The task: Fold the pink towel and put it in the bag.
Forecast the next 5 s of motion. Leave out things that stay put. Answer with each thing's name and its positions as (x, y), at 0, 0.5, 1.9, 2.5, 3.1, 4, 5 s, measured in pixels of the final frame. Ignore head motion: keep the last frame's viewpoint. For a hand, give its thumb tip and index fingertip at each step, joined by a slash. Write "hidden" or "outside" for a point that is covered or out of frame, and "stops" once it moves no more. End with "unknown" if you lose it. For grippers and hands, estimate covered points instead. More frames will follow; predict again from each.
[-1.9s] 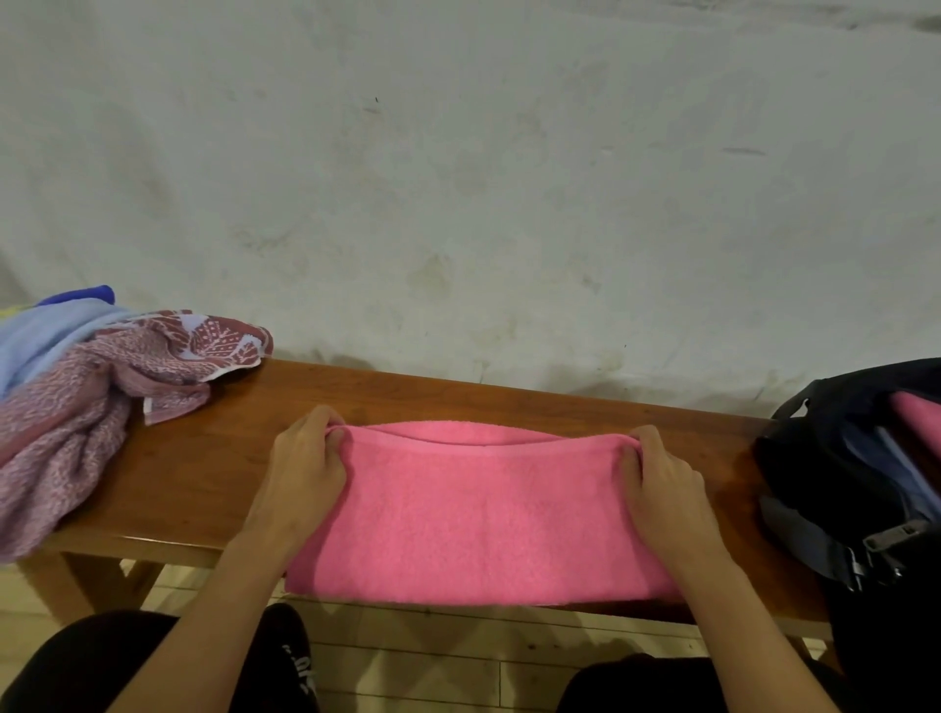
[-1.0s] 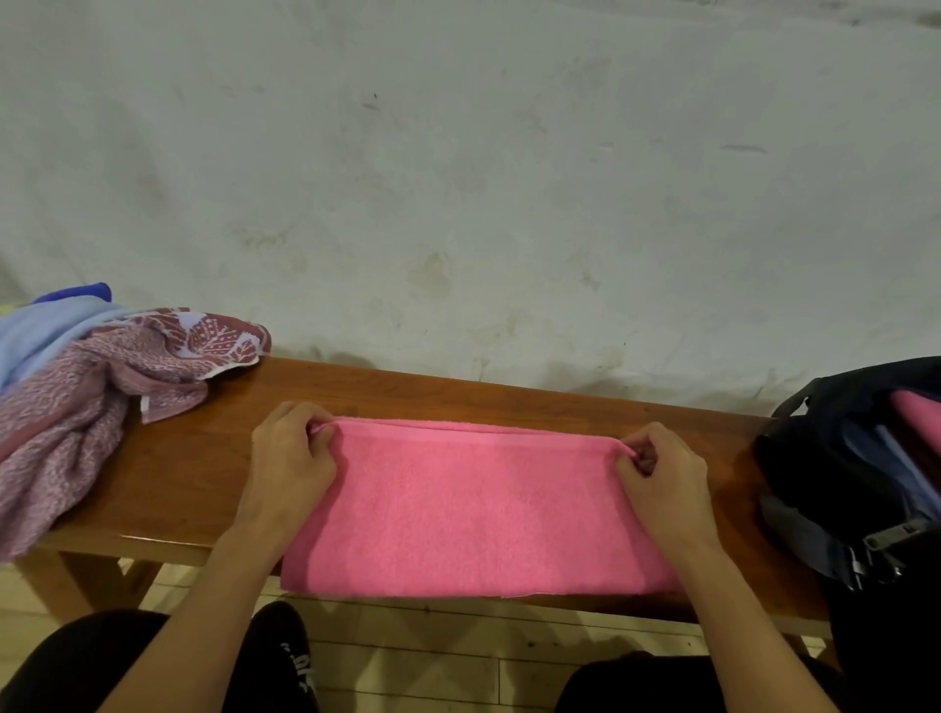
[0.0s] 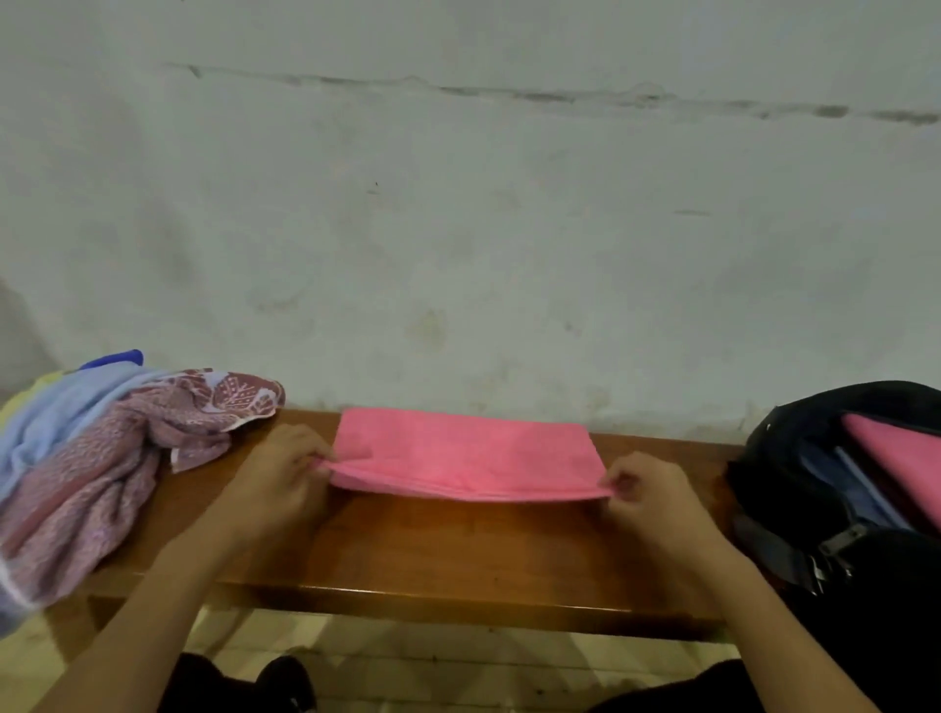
bright pink towel: (468, 456) (471, 490) (473, 500) stops
left hand: (327, 466)/(337, 464) (323, 531)/(357, 528) (455, 573)/(444, 560) (467, 571)/(439, 566) (478, 571)/(474, 575) (423, 564)/(408, 568) (458, 492)/(442, 443)
right hand: (606, 502)/(601, 491) (627, 558)/(599, 544) (534, 571)/(538, 571) (518, 579)/(542, 573) (491, 578)/(503, 581) (526, 585)/(530, 588) (482, 493)/(491, 450)

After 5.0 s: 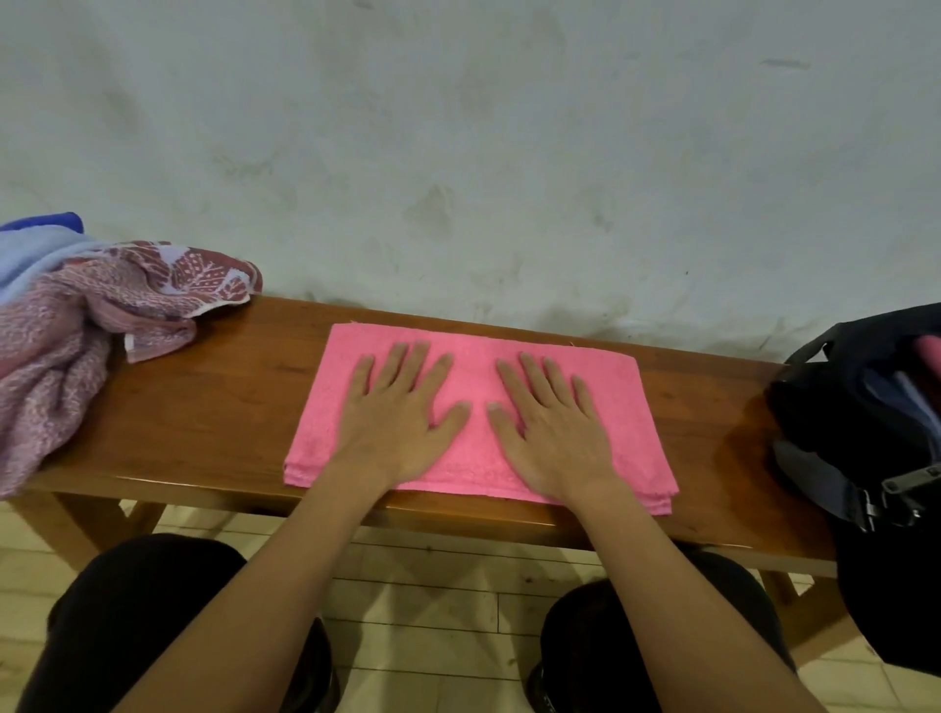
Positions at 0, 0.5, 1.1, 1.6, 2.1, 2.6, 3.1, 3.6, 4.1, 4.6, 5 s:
bright pink towel: (481, 413) (481, 413) (463, 424) (462, 424) (471, 423) (480, 430) (483, 429) (488, 448) (475, 477) (487, 484) (494, 485)
left hand: (467, 400)/(449, 344) (361, 391)/(324, 358) (319, 384)/(330, 328) (415, 368)/(402, 297) (502, 393)/(498, 310) (561, 388)/(554, 348) (526, 384)/(543, 360) (450, 368)/(449, 357) (475, 378)/(457, 331) (486, 384)/(489, 381) (475, 367)/(474, 374)
right hand: (494, 403)/(505, 354) (489, 406)/(504, 354) (462, 410)/(478, 357) (427, 386)/(452, 340) (513, 399)/(535, 354) (565, 393)/(554, 375) (555, 404)/(573, 380) (561, 431)/(581, 388) (542, 407)/(540, 406) (551, 424)/(574, 431) (564, 420)/(588, 451)

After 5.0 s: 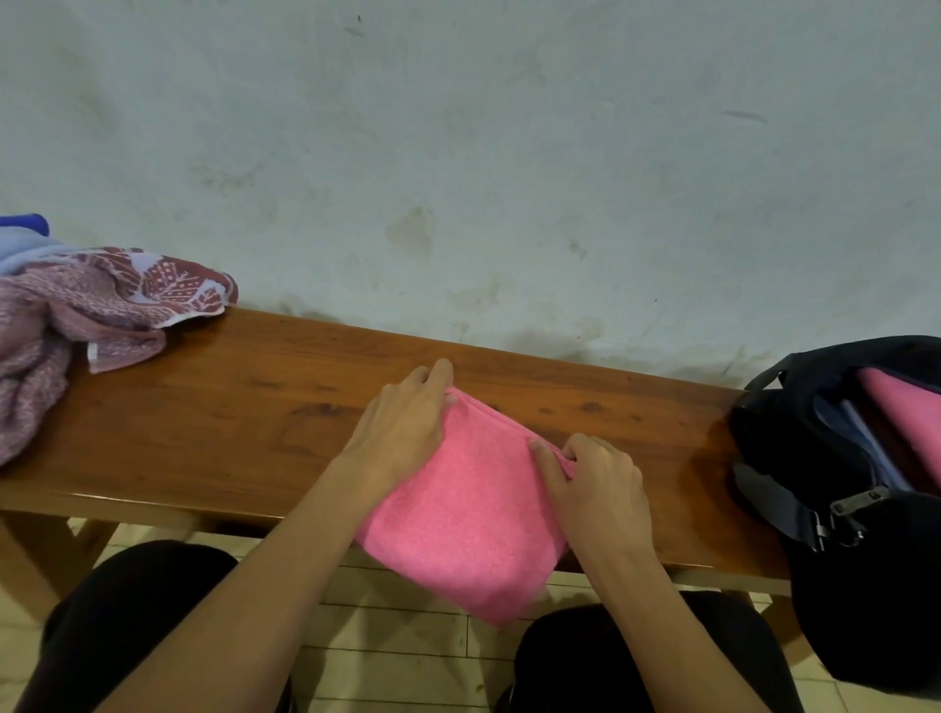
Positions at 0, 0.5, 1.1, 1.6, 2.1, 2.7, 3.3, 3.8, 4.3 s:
bright pink towel: (468, 504) (471, 502) (475, 502) (500, 474) (495, 463) (512, 465) (500, 436) (499, 448) (607, 449)
left hand: (452, 386)/(451, 393) (451, 392)/(443, 411) (451, 392)/(437, 403) (493, 410)/(465, 401) (532, 476)/(523, 401) (490, 436)/(452, 365) (478, 404)/(442, 446) (454, 421)/(430, 405) (524, 404)/(511, 373)
right hand: (538, 440)/(560, 471) (561, 448)/(565, 486) (554, 436)/(567, 455) (603, 417)/(607, 441) (529, 439)/(520, 393) (537, 433)/(559, 423) (562, 411)/(583, 405) (535, 445)/(571, 466) (655, 416)/(686, 399)

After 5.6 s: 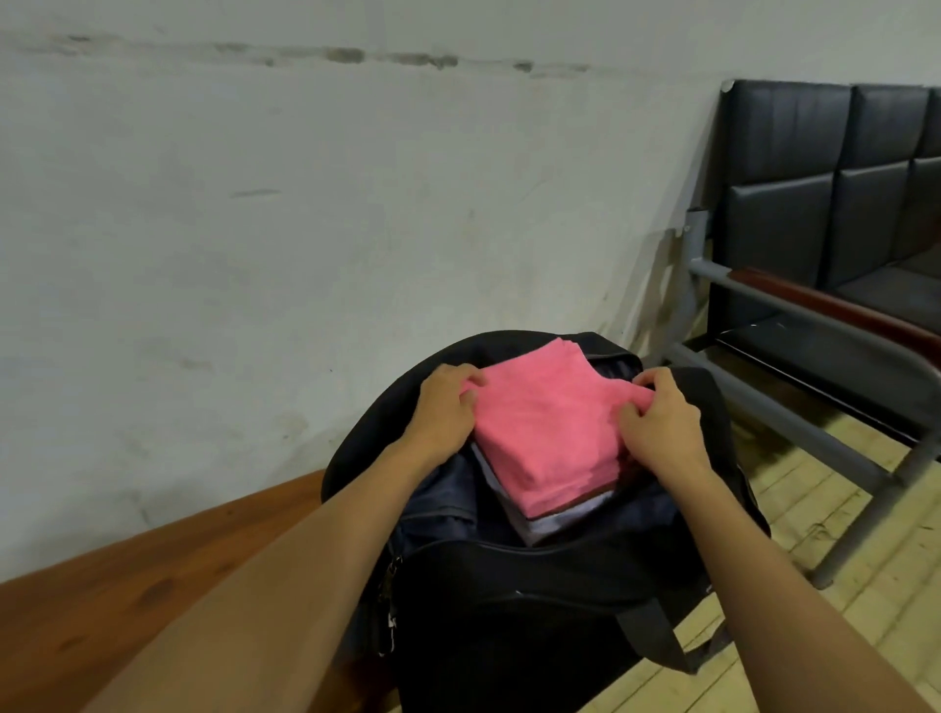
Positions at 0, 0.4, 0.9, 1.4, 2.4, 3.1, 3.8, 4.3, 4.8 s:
bright pink towel: (548, 416) (557, 420) (555, 416) (551, 421) (244, 454) hidden hidden hidden hidden
left hand: (468, 391)/(485, 381) (514, 386)/(498, 375) (558, 448)/(528, 378) (554, 448)/(525, 380) outside unknown
right hand: (630, 406)/(632, 389) (627, 403)/(638, 374) (539, 405)/(554, 372) (526, 399)/(544, 365) outside outside outside outside outside

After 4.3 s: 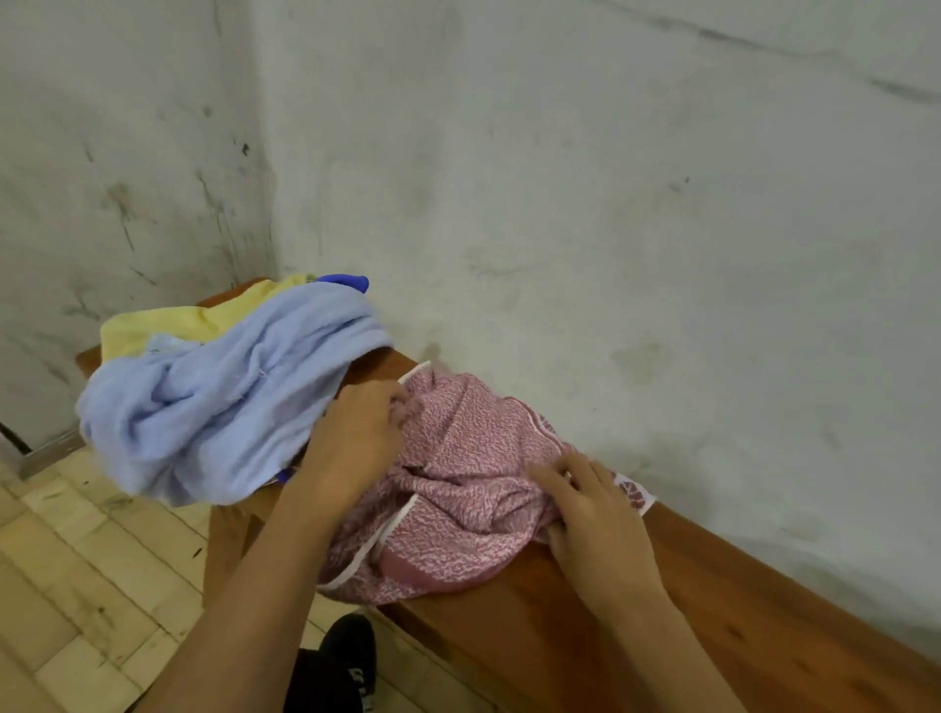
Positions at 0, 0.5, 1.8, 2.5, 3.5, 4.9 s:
mauve leaf-patterned towel: (459, 485) (499, 500) (574, 593) (576, 611) (562, 591) (583, 607)
left hand: (403, 404)/(409, 396) (372, 374)/(377, 355) (546, 492)/(505, 478) (587, 550)/(539, 466) (689, 580)/(641, 486) outside/(738, 635)
right hand: (545, 533)/(531, 478) (675, 626)/(672, 633) (696, 639)/(674, 573) (699, 613)/(726, 566) (729, 645)/(752, 592) outside

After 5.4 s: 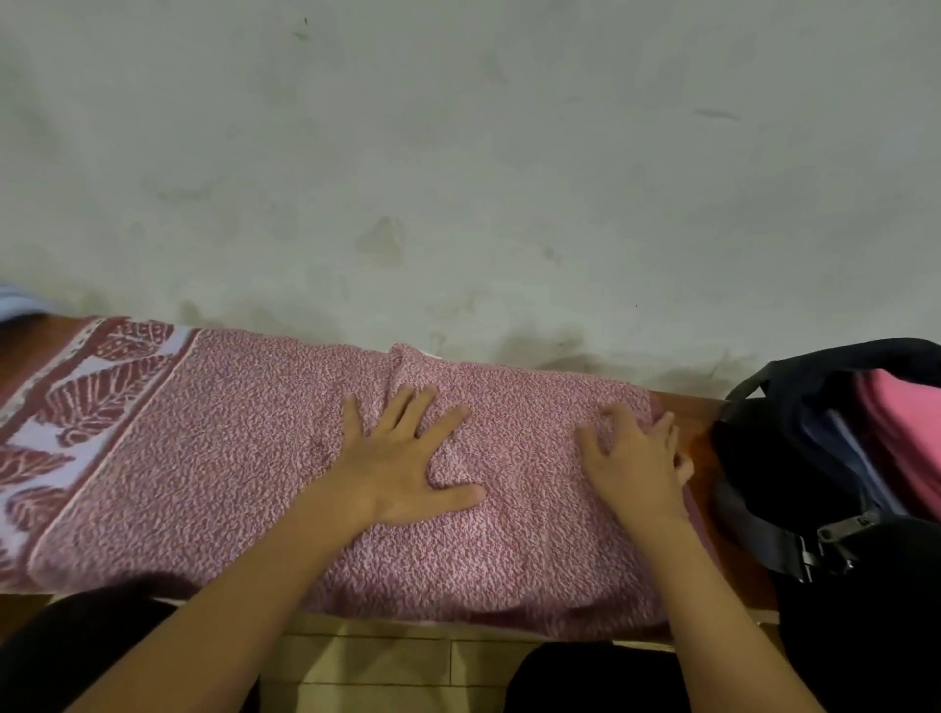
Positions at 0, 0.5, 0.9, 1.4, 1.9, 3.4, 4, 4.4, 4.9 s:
left hand: (482, 489)/(468, 400) (486, 488)/(471, 400) (487, 488)/(472, 399) (497, 456)/(481, 380) (398, 418)/(362, 360) (355, 453)/(332, 381) (299, 434)/(222, 361) (281, 453)/(215, 391) (386, 469)/(360, 399)
right hand: (585, 426)/(601, 415) (549, 421)/(553, 392) (580, 422)/(598, 380) (569, 422)/(604, 391) (607, 408)/(611, 417) (438, 458)/(465, 398) (447, 458)/(478, 395) (448, 470)/(471, 400) (433, 448)/(445, 407)

